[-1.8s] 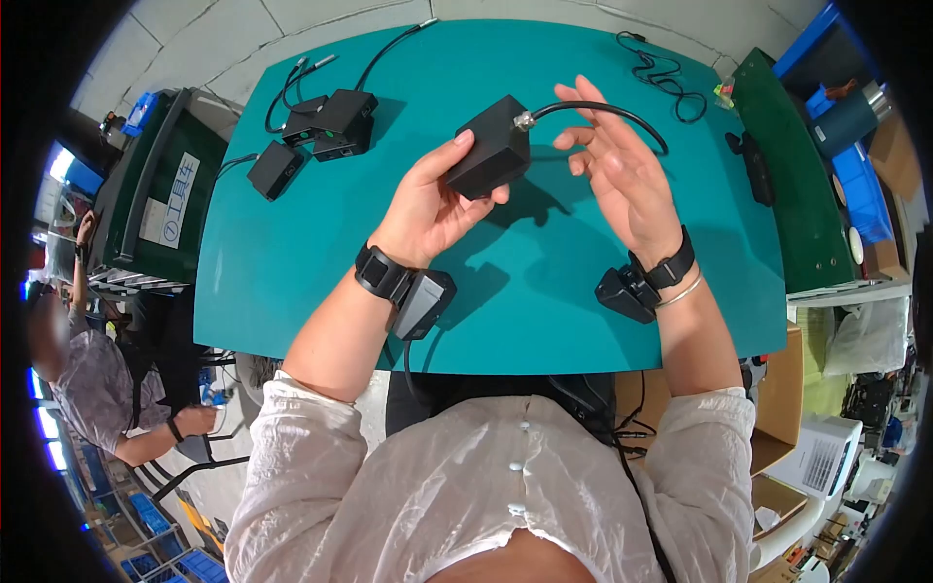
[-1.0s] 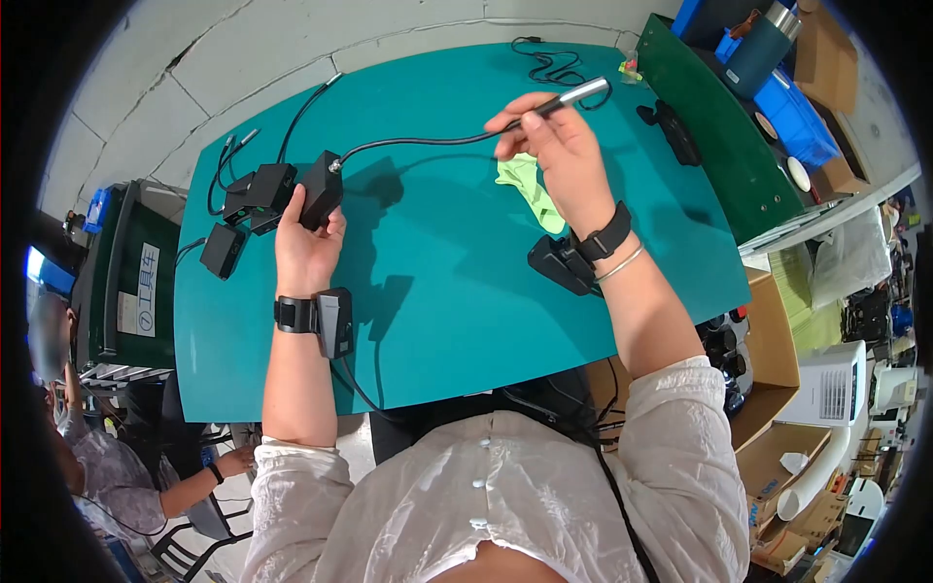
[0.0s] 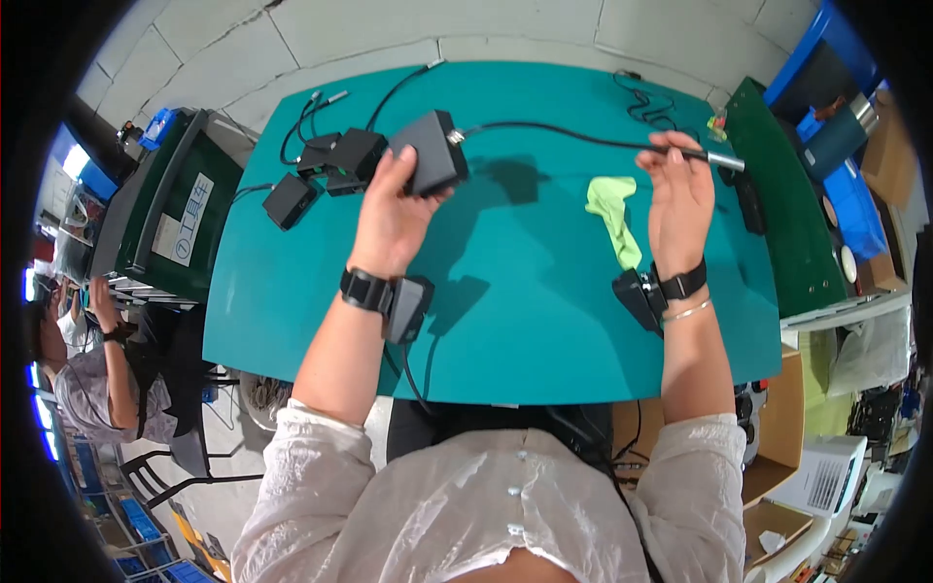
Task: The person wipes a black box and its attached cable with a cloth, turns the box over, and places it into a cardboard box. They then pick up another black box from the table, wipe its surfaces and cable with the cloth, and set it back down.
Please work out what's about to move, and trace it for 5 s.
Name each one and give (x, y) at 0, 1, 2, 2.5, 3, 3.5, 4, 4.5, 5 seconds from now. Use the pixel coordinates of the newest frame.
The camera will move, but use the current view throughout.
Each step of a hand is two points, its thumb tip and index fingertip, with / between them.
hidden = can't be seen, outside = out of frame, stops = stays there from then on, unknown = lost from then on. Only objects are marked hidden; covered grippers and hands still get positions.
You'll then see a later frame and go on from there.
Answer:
black box with attached cable: (429, 152) (559, 207) (517, 206) (442, 176) (386, 157) (335, 135) (516, 188) (667, 157) (644, 170)
left hand: (405, 150)/(419, 140) (485, 217)/(547, 183) (486, 202)/(511, 172) (394, 159)/(470, 141) (355, 153)/(390, 136) (317, 151)/(366, 119) (538, 254)/(558, 273) (481, 190)/(506, 183) (463, 198)/(497, 148)
right hand: (676, 152)/(667, 136) (585, 172)/(541, 182) (577, 179)/(533, 182) (681, 151)/(651, 138) (639, 192)/(612, 185) (528, 301)/(467, 293) (604, 160)/(552, 186) (683, 150)/(666, 147) (665, 158)/(652, 156)

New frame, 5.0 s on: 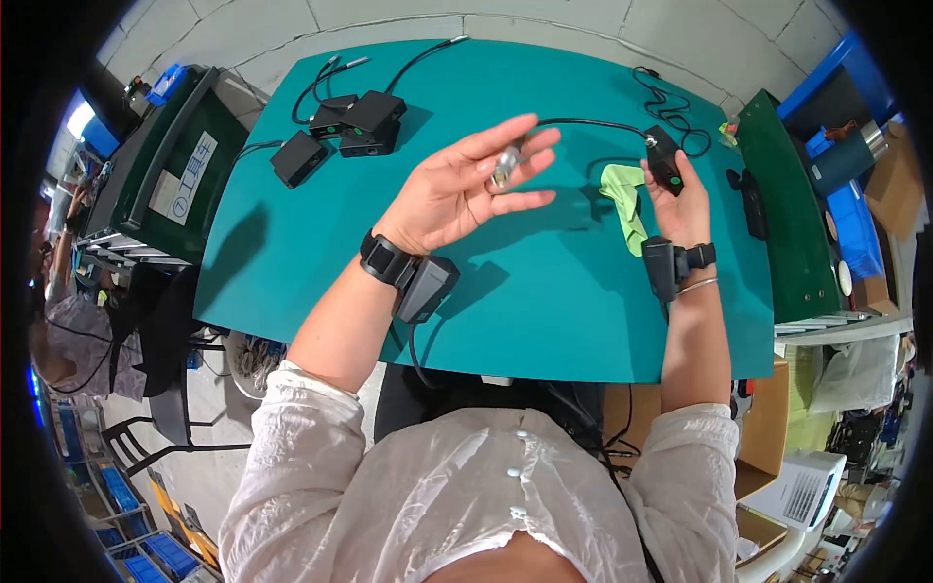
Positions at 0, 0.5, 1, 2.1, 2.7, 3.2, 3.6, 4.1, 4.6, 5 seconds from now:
black box with attached cable: (663, 159) (651, 155) (615, 157) (532, 213) (488, 160) (518, 148) (551, 208) (355, 67) (317, 113) (304, 124)
left hand: (493, 159)/(528, 118) (404, 96)/(434, 75) (392, 97)/(426, 82) (512, 165)/(530, 166) (462, 129)/(479, 118) (495, 153)/(498, 108) (531, 222)/(560, 147) (346, 93)/(319, 62) (313, 119)/(294, 120) (292, 129)/(270, 121)
right hand: (680, 153)/(667, 150) (669, 150)/(656, 135) (646, 151)/(628, 156) (609, 152)/(566, 158) (720, 154)/(710, 151) (696, 150)/(688, 148) (702, 162)/(690, 152) (677, 155)/(665, 139) (665, 156)/(652, 143) (663, 157)/(649, 143)

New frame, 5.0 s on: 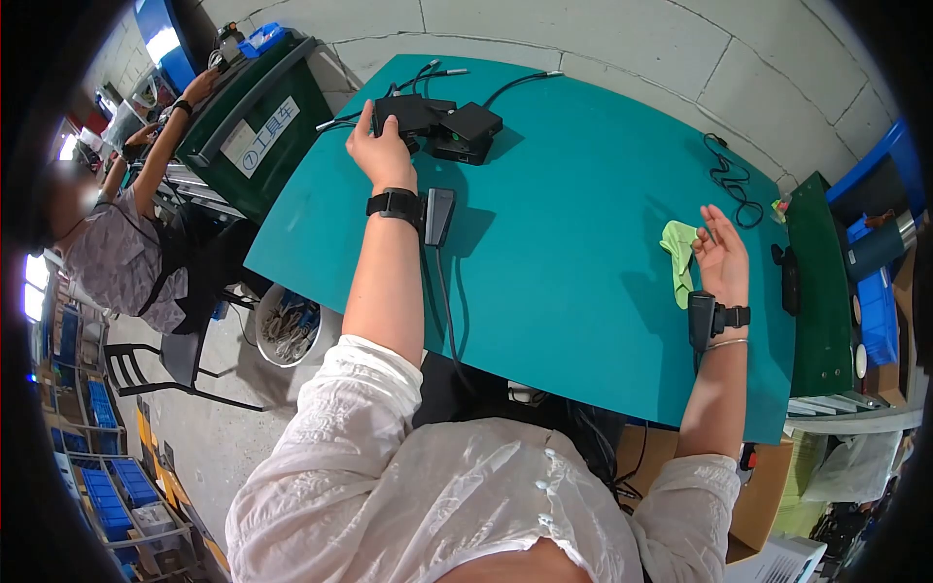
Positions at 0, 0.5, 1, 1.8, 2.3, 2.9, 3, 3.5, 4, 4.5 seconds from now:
black box with attached cable: (402, 115) hidden hidden hidden hidden hidden hidden (398, 151) stops
black box with attached cable: hidden hidden hidden hidden (692, 529) hidden hidden (646, 163) (614, 191) (614, 201)
light green cloth: (679, 255) (679, 255) (679, 255) (679, 255) (679, 255) (679, 255) (679, 255) (679, 255) (679, 255) (667, 236)
left hand: (392, 117)/(371, 103) (433, 107)/(423, 93) (570, 182)/(573, 193) (549, 171)/(554, 177) (549, 170)/(555, 172) (569, 190)/(576, 194) (568, 190)/(576, 191) (600, 163)/(630, 180) (590, 161)/(621, 174) (608, 180)/(620, 183)
right hand: (720, 222)/(709, 207) (722, 223)/(715, 207) (806, 440)/(808, 424) (649, 531)/(652, 536) (684, 534)/(686, 538) unknown

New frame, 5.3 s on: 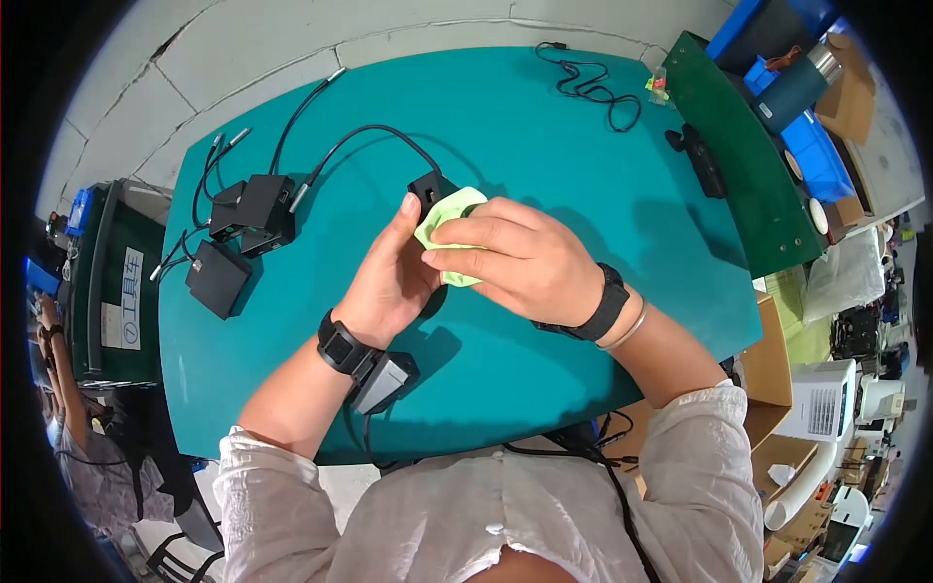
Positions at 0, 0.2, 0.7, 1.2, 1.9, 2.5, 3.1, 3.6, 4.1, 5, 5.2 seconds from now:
black box with attached cable: (433, 204) (460, 238) (466, 253) (429, 204) (441, 222) (431, 214) (463, 200) (449, 199) (488, 241) (459, 215) (482, 218)
light green cloth: (450, 226) (476, 221) (468, 211) (488, 227) (426, 213) (472, 205) (401, 261) (475, 212) (497, 202) (521, 187) (521, 187)
left hand: (402, 193)/(455, 196) (425, 196)/(468, 196) (440, 204)/(468, 202) (388, 183)/(456, 178) (389, 193)/(451, 182) (384, 181)/(447, 171) (408, 195)/(449, 213) (404, 194)/(443, 187) (467, 254)/(466, 208) (438, 206)/(438, 181) (431, 200)/(449, 181)
right hand: (468, 275)/(437, 260) (472, 260)/(462, 223) (468, 253)/(460, 212) (499, 246)/(484, 222) (466, 260)/(431, 245) (471, 246)/(471, 169) (456, 292)/(418, 272) (495, 237)/(440, 216) (500, 209)/(492, 193) (528, 174)/(531, 145) (498, 185)/(476, 189)

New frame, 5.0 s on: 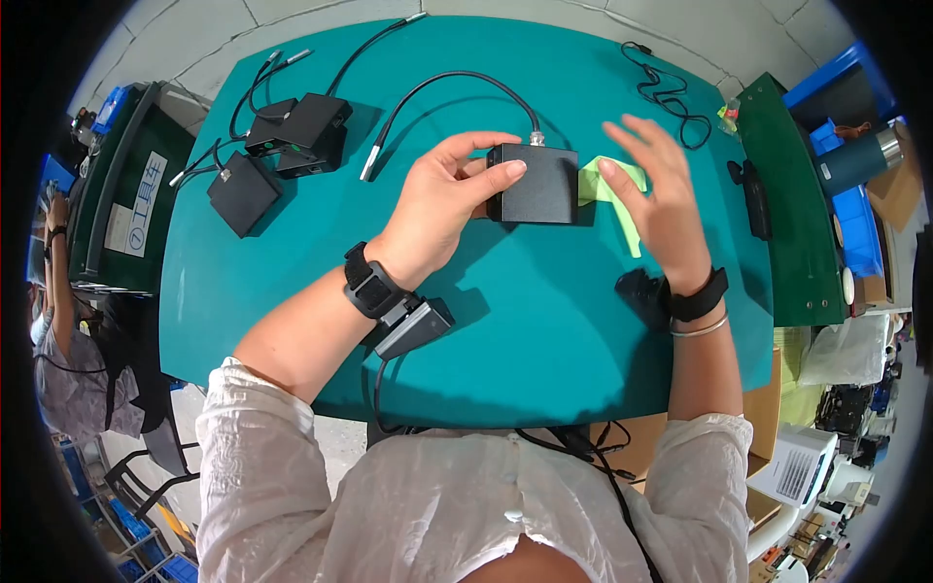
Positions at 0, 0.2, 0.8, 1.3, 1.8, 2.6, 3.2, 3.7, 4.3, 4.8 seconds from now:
black box with attached cable: (534, 184) (557, 192) (568, 193) (561, 184) (558, 187) (541, 157) (474, 140) (462, 131) (469, 127) (432, 115)
left hand: (517, 168)/(518, 143) (515, 159)/(532, 146) (508, 145)/(543, 142) (490, 136)/(532, 138) (488, 134)/(537, 142) (505, 155)/(532, 154) (445, 126)/(468, 140) (410, 102)/(432, 114) (456, 119)/(478, 105) (404, 97)/(438, 90)
right hand: (611, 162)/(619, 136) (583, 164)/(554, 162) (588, 171)/(563, 193) (585, 173)/(559, 207) (589, 172)/(566, 212) (617, 153)/(576, 159) (690, 138)/(635, 102) (669, 142)/(628, 153) (658, 138)/(643, 130) (696, 138)/(679, 122)

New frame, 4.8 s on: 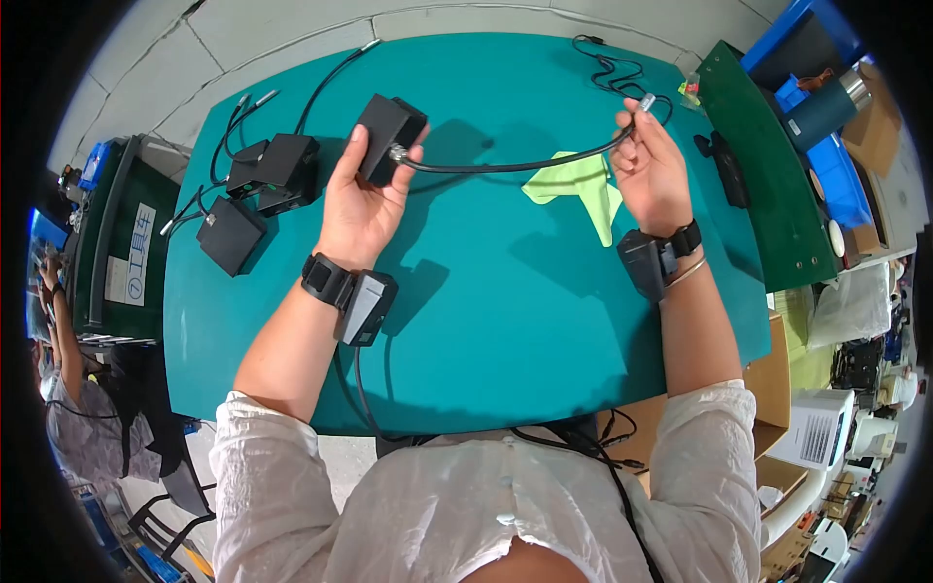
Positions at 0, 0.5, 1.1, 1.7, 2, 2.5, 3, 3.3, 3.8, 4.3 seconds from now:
black box with attached cable: (386, 140) (390, 109) (441, 128) (510, 231) (592, 138) (610, 127) (583, 136) (578, 138) (530, 145) (480, 183)
left hand: (358, 127)/(391, 115) (371, 131)/(392, 130) (385, 137)/(399, 159) (475, 202)/(486, 220) (466, 188)/(478, 179) (443, 168)/(448, 174) (437, 158)/(456, 162) (423, 146)/(449, 143) (387, 133)/(406, 129) (498, 201)/(468, 107)
right hand: (646, 117)/(628, 104) (575, 148)/(558, 130) (551, 178)/(530, 159) (514, 207)/(506, 197) (621, 117)/(600, 126) (642, 118)/(615, 120) (625, 124)/(607, 133) (617, 126)/(599, 128) (573, 146)/(543, 158) (507, 224)/(515, 166)

